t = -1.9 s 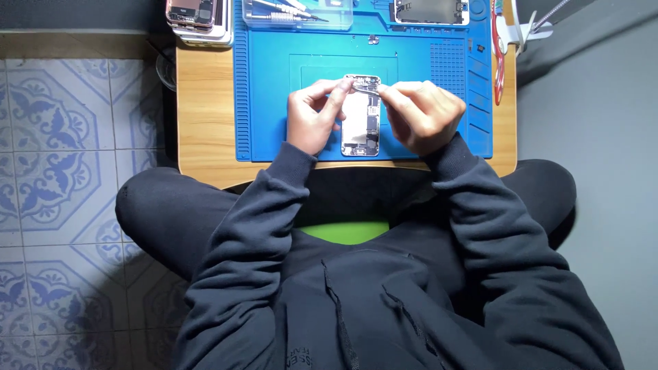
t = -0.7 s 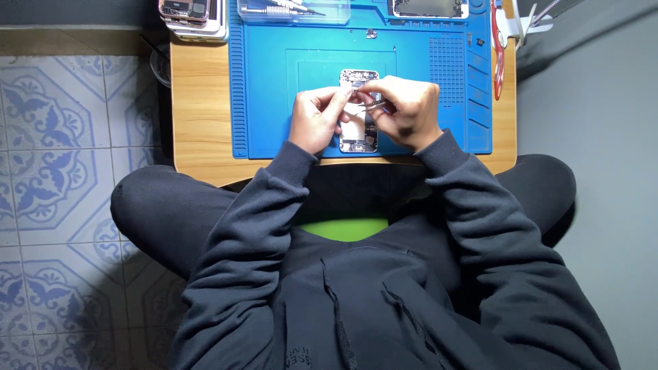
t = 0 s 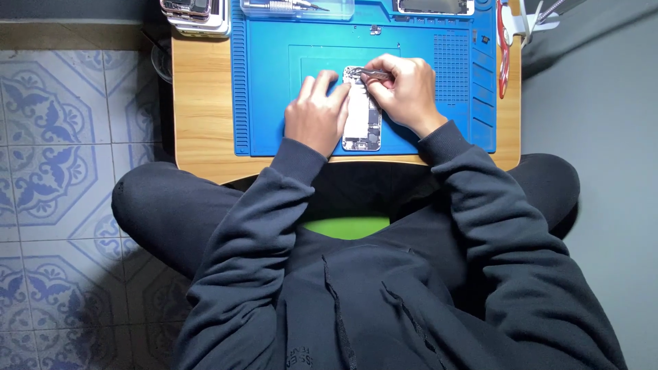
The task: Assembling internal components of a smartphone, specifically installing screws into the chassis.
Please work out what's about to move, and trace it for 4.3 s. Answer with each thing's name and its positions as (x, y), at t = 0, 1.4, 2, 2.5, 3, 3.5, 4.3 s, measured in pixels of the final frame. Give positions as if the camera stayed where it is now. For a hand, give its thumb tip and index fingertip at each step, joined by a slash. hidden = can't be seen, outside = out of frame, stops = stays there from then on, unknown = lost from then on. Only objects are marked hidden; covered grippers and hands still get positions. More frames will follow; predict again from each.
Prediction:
metal tweezers: (374, 74) (371, 73) (409, 26) (421, 52) (412, 70) (436, 65) (356, 38)
left hand: (347, 96)/(347, 89) (356, 102)/(347, 85) (348, 103)/(347, 84) (334, 104)/(333, 91) (335, 77)/(328, 83) (322, 82)/(314, 92) (338, 89)/(316, 77)
right hand: (365, 74)/(368, 73) (363, 74)/(361, 72) (421, 50)/(411, 42) (420, 59)/(438, 23) (402, 76)/(405, 76) (403, 74)/(406, 76) (332, 41)/(334, 47)

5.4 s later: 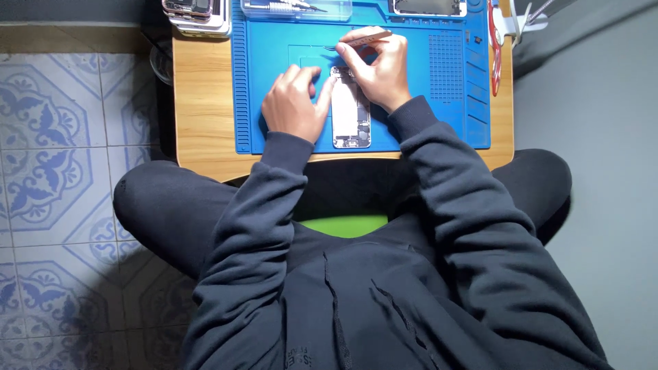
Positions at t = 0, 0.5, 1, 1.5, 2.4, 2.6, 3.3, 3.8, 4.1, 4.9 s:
metal tweezers: (363, 39) (389, 82) (388, 83) (413, 76) (394, 104) (392, 106) (395, 104) (395, 102) (395, 101) (391, 98)
left hand: (334, 77)/(321, 73) (342, 76)/(336, 79) (342, 81)/(338, 88) (340, 83)/(339, 86) (345, 82)/(346, 81) (346, 82)/(346, 84) (349, 85)/(348, 88) stops
right hand: (341, 43)/(342, 46) (360, 83)/(364, 82) (360, 85)/(363, 84) (389, 73)/(382, 69) (370, 94)/(368, 92) stops

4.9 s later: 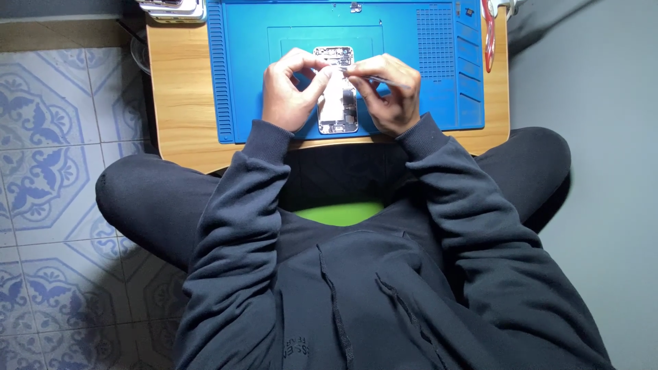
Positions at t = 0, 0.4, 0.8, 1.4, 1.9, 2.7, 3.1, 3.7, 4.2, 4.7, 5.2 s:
metal tweezers: (372, 77) (383, 69) (378, 75) (378, 76) (377, 77) (369, 49) stops
left hand: (329, 69)/(328, 71) (329, 68)/(330, 67) (323, 68)/(322, 72) (324, 66)/(324, 71) (325, 66)/(325, 72) (323, 72)/(321, 55) (316, 77)/(321, 56) stops
right hand: (350, 75)/(349, 74) (355, 68)/(353, 66) (350, 74)/(349, 73) (348, 73)/(347, 73) (349, 74)/(348, 72) (346, 50)/(345, 56) stops

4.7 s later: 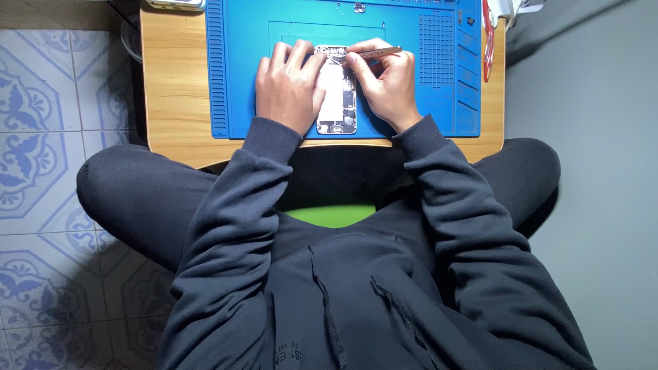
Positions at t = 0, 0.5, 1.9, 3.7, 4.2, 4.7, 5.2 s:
metal tweezers: (371, 53) (371, 53) (463, 34) (446, 38) stops
right hand: (349, 53)/(347, 57) (349, 53)/(346, 56) (464, 23)/(459, 5) unknown

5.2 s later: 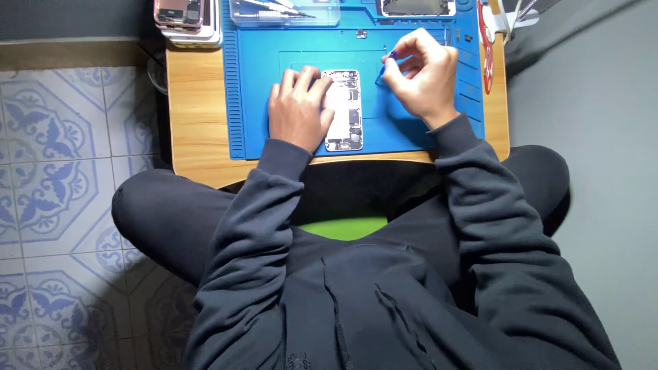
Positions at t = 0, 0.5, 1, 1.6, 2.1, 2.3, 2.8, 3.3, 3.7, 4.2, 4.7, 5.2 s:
blue precision screwdriver: (388, 64) (381, 59) (378, 51) (352, 51) (351, 54) (350, 53) (349, 55) (345, 56) (337, 62) (339, 60) stops
right hand: (385, 57)/(395, 59) (373, 69)/(384, 48) (364, 65)/(387, 39) (339, 64)/(363, 38) (337, 66)/(360, 41) (337, 66)/(360, 41) (337, 69)/(357, 45) (335, 63)/(345, 43) (334, 62)/(329, 48) (340, 59)/(340, 45) stops

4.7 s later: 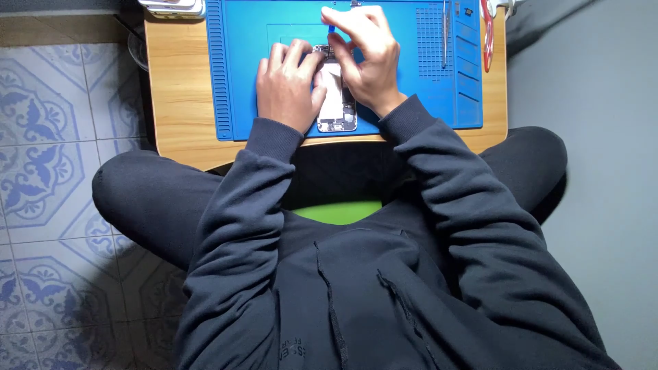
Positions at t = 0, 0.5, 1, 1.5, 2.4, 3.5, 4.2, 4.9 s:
blue precision screwdriver: (331, 34) (332, 32) (335, 36) (331, 30) (337, 29) (331, 35) (336, 32) (356, 4)
right hand: (330, 34)/(326, 12) (331, 31)/(328, 14) (327, 34)/(330, 22) (328, 33)/(328, 13) (331, 27)/(338, 19) (323, 35)/(329, 18) (325, 33)/(333, 18) (369, 3)/outside

